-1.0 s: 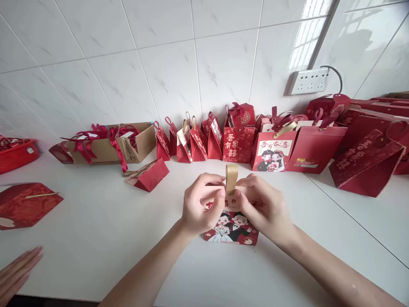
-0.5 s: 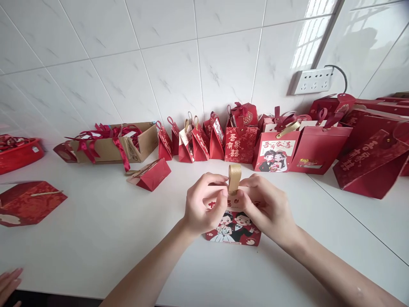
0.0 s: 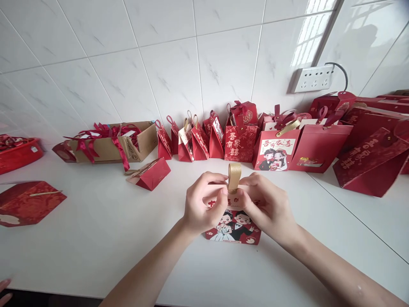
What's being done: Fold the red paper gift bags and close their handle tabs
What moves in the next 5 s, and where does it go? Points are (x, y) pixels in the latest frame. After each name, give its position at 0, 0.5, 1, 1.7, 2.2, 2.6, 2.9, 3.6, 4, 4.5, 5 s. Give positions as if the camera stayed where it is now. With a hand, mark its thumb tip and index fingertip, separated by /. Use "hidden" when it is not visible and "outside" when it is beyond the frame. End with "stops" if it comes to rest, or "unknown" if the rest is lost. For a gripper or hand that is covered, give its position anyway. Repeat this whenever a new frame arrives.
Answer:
red gift bag with cartoon wedding couple and gold ribbon handle: (233, 217) (233, 217) (233, 218) (233, 218) (232, 218) (233, 218) (233, 217) (241, 201) (254, 167) (252, 171) (240, 171)
left hand: (226, 189)/(228, 182) (228, 189)/(228, 182) (228, 187)/(228, 185) (226, 188)/(228, 186) (228, 189)/(228, 186) (228, 189)/(228, 186) (228, 189)/(228, 186) (235, 196)/(223, 168) (234, 189)/(222, 163) (248, 205)/(231, 172) (241, 198)/(220, 166)
right hand: (239, 190)/(241, 193) (239, 190)/(239, 192) (238, 190)/(241, 194) (240, 190)/(240, 193) (240, 189)/(240, 193) (239, 189)/(240, 193) (240, 189)/(240, 193) (251, 173)/(249, 174) (284, 149)/(286, 154) (279, 155)/(282, 145) (258, 165)/(254, 166)

